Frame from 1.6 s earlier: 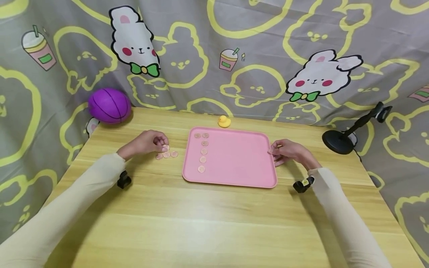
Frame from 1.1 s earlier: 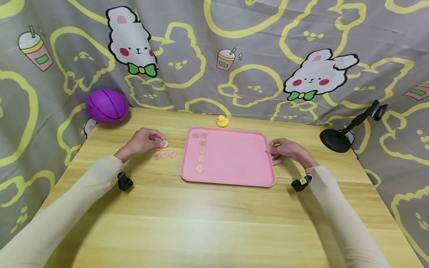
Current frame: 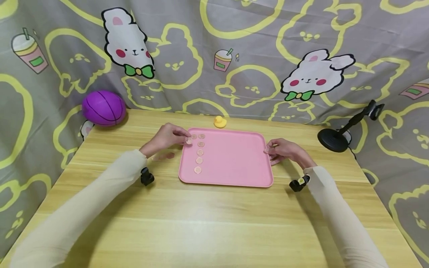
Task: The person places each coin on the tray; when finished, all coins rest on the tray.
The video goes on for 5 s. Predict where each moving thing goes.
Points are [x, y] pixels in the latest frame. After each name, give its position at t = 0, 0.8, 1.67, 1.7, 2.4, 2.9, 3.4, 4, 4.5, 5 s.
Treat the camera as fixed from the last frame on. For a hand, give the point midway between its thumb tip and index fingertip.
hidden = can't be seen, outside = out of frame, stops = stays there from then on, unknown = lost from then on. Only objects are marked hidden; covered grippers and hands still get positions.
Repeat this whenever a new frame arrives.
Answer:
copper coin: [155, 158] [155, 158] [155, 158] [155, 158] [155, 158] [155, 158] [155, 158] [154, 156] [154, 155] [165, 144]
left hand: [189, 138] [193, 142] [192, 141] [192, 141] [179, 136] [165, 140] [156, 158] [154, 158] [153, 156] [165, 145]

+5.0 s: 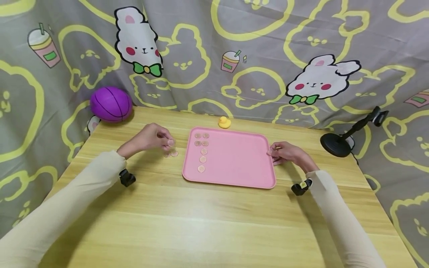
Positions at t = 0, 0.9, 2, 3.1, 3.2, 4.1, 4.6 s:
copper coin: [170, 142] [196, 151] stops
left hand: [170, 143] [196, 148] [195, 147] [177, 138] [174, 141] [167, 152] [166, 154]

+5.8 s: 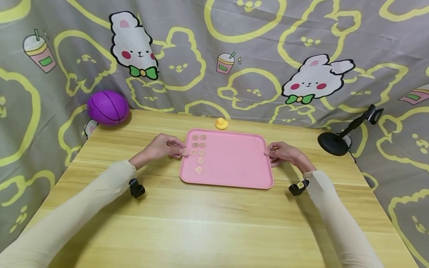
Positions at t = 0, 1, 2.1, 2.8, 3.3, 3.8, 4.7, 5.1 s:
copper coin: [184, 153] [192, 159] [191, 160] [192, 160] [192, 160] [192, 160] [192, 160] hidden
copper coin: [172, 156] [172, 156] [172, 156] [172, 156] [171, 156] [170, 154] [180, 149] [189, 162]
left hand: [184, 150] [191, 158] [192, 157] [174, 143] [172, 157] [171, 157] [182, 148] [190, 161]

